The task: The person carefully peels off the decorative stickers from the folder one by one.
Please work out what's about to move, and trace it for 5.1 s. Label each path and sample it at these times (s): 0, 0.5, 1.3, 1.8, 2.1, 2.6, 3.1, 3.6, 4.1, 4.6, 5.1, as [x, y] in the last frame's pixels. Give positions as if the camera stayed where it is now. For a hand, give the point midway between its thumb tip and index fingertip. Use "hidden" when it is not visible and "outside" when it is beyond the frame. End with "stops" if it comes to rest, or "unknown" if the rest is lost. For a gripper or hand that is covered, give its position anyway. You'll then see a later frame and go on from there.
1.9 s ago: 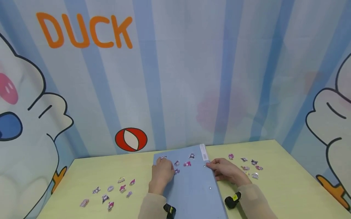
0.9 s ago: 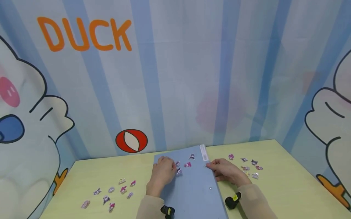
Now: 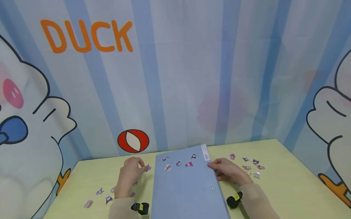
purple cartoon sticker: [148, 168] [143, 175] [142, 178] hidden hidden hidden hidden hidden hidden [141, 178] [141, 178]
left hand: [148, 164] [143, 170] [140, 174] [147, 171] [158, 167] [164, 164] [167, 164] stops

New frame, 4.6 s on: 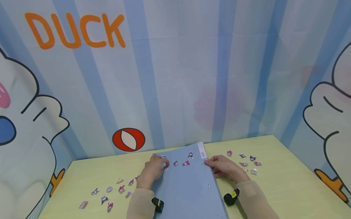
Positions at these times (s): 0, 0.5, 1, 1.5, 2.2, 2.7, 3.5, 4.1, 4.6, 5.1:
white and pink cartoon sticker: [165, 167] [165, 167] [165, 167] [165, 168] [165, 168] [165, 168] [165, 168] [165, 168] [164, 168] [143, 169]
left hand: [166, 164] [166, 163] [165, 164] [165, 165] [164, 165] [164, 164] [164, 162] [165, 161] [164, 162] [144, 162]

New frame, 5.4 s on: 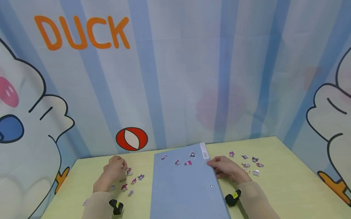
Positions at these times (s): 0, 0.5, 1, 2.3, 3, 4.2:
white and pink cartoon sticker: [129, 172] [117, 173] [112, 178] stops
small pink and purple sticker: [177, 162] [177, 162] [177, 162] [177, 162] [177, 162] [163, 163]
left hand: [130, 164] [118, 166] [116, 171] [164, 159] [177, 158] [164, 157]

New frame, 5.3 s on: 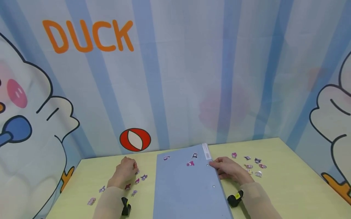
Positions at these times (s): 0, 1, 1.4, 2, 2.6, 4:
black and white cartoon sticker: [195, 155] [195, 155] [195, 155] [195, 155] [195, 156] [176, 151]
left hand: [139, 165] [154, 155] [172, 152] [192, 148] [194, 151] [173, 149]

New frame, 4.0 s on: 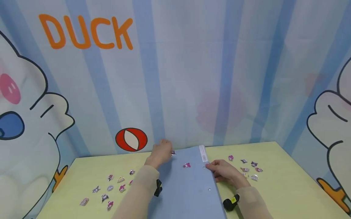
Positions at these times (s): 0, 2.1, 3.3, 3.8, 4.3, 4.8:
black and white cartoon sticker: [173, 153] [119, 171] stops
left hand: [170, 150] [121, 166] [156, 154] [165, 154] stops

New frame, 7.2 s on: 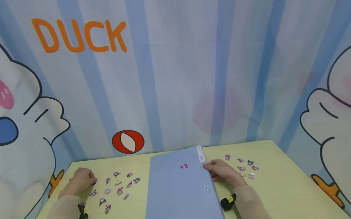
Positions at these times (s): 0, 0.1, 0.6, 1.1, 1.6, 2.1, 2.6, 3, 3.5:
left hand: [101, 174] [101, 175] [100, 174] [108, 167] [132, 160] [156, 158] [175, 158] [183, 160] [185, 161]

